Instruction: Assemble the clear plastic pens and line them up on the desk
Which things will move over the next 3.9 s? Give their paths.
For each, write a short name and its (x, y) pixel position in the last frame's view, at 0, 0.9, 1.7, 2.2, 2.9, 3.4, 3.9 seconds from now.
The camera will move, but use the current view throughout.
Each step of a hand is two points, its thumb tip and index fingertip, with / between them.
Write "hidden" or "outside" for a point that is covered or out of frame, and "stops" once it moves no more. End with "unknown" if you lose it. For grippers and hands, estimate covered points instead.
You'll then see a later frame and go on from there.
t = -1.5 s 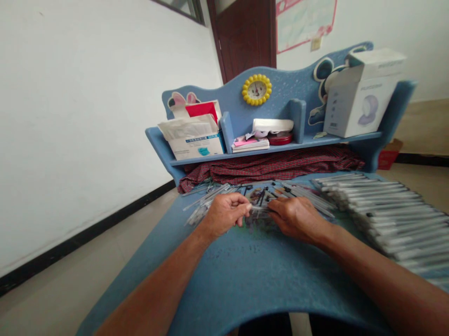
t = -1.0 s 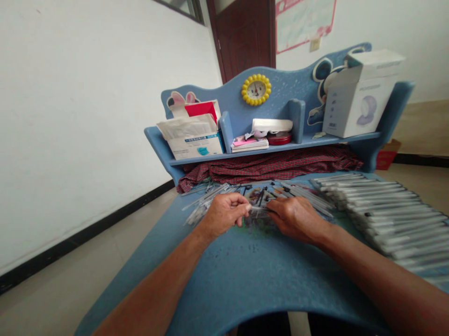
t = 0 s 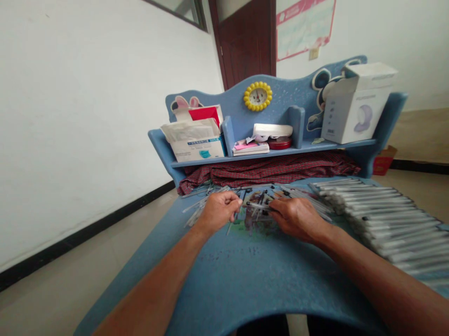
clear plastic pen: (265, 207) (276, 200) (274, 200) (278, 193) (275, 201) stops
left hand: (242, 202)/(241, 209) (226, 217)/(229, 220) (219, 225)/(219, 228) (247, 215)/(246, 216) (261, 225)/(260, 218) (264, 226)/(262, 226) (263, 220)/(260, 223)
right hand: (273, 211)/(275, 215) (271, 201)/(274, 207) (269, 202)/(274, 211) (274, 193)/(274, 201) (271, 204)/(269, 202) (268, 206)/(270, 208) (270, 203)/(270, 203)

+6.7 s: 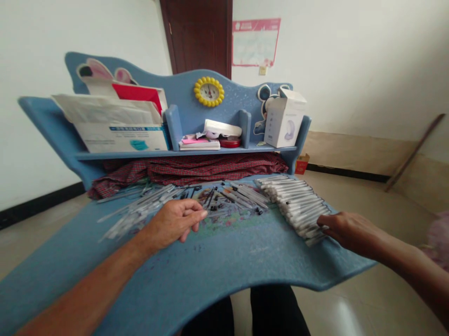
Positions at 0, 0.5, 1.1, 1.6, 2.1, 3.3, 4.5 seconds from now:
clear plastic pen barrel: hidden hidden hidden hidden hidden (228, 195) (247, 181)
left hand: (208, 214)/(203, 219) (210, 216)/(204, 221) (164, 204)/(162, 210) (151, 216)/(153, 220) (141, 215)/(141, 218) (197, 215)/(196, 218) (186, 213)/(184, 220)
right hand: (328, 229)/(324, 231) (331, 236)/(323, 234) (250, 250)/(253, 255) (235, 211)/(236, 212) (240, 205)/(245, 209) (224, 206)/(226, 206) (240, 188)/(240, 189)

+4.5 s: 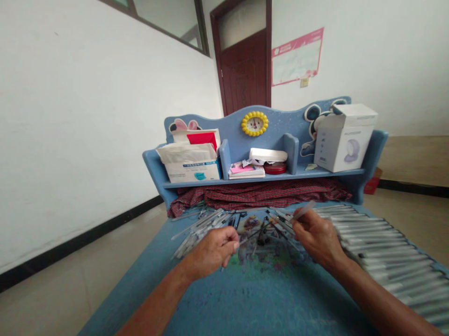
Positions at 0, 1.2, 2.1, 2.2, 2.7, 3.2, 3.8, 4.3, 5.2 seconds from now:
clear plastic pen barrel: (302, 214) (290, 226) (258, 252) (259, 248) (270, 234) (272, 224) (271, 225) (267, 235) (268, 238)
thin pen ink refill: (247, 238) (242, 245) (248, 252) hidden hidden hidden hidden hidden hidden
left hand: (239, 245)/(237, 250) (229, 250)/(223, 254) (247, 251)/(241, 254) (252, 246)/(246, 249) (256, 234)/(253, 245) (261, 245)/(261, 243) (257, 232)/(254, 230) (261, 238)/(259, 231) (259, 239)/(251, 239)
right hand: (293, 221)/(293, 222) (297, 234)/(291, 235) (278, 258)/(263, 245) (277, 257)/(264, 246) (285, 243)/(274, 236) (292, 235)/(279, 223) (291, 236)/(277, 228) (288, 243)/(277, 242) (287, 245)/(276, 244)

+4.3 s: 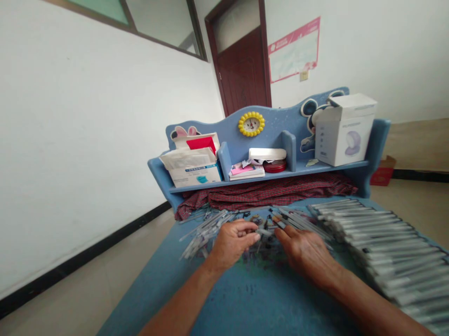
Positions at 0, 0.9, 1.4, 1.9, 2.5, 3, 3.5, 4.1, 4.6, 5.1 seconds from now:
left hand: (261, 236)/(259, 230) (259, 238)/(252, 238) (259, 241)/(256, 240) (260, 239)/(258, 237) (257, 237)/(256, 237) (255, 232)/(254, 237) (256, 237)/(254, 236) (256, 233)/(253, 240) stops
right hand: (290, 240)/(278, 240) (288, 242)/(278, 242) (288, 244)/(277, 242) (287, 242)/(278, 243) (287, 247)/(277, 249) stops

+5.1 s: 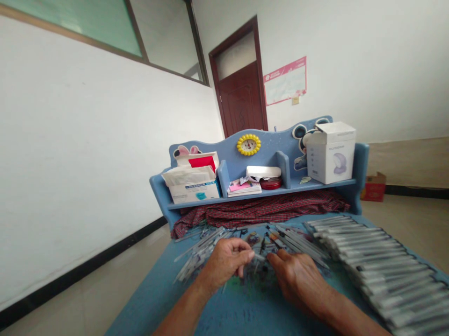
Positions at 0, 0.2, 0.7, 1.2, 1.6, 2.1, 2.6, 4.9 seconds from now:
clear plastic pen barrel: (262, 259) (262, 259) (262, 259) (262, 260) (263, 260) (263, 260) (264, 261) (271, 253)
left hand: (255, 253)/(252, 259) (254, 252)/(249, 263) (255, 254)/(250, 263) (255, 254)/(249, 264) (255, 250)/(248, 266) (256, 253)/(249, 268) (255, 260)/(254, 261) (267, 272)/(270, 272)

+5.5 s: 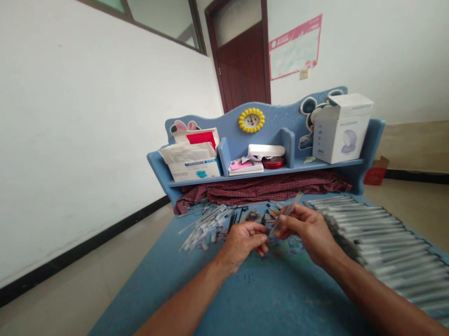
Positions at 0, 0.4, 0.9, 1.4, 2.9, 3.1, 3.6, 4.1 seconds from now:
left hand: (270, 238)/(269, 233) (269, 236)/(268, 234) (268, 236)/(269, 236) (268, 236)/(269, 239) (269, 241)/(270, 235) (266, 238)/(267, 235) (256, 241)/(255, 246) (230, 224)/(230, 228)

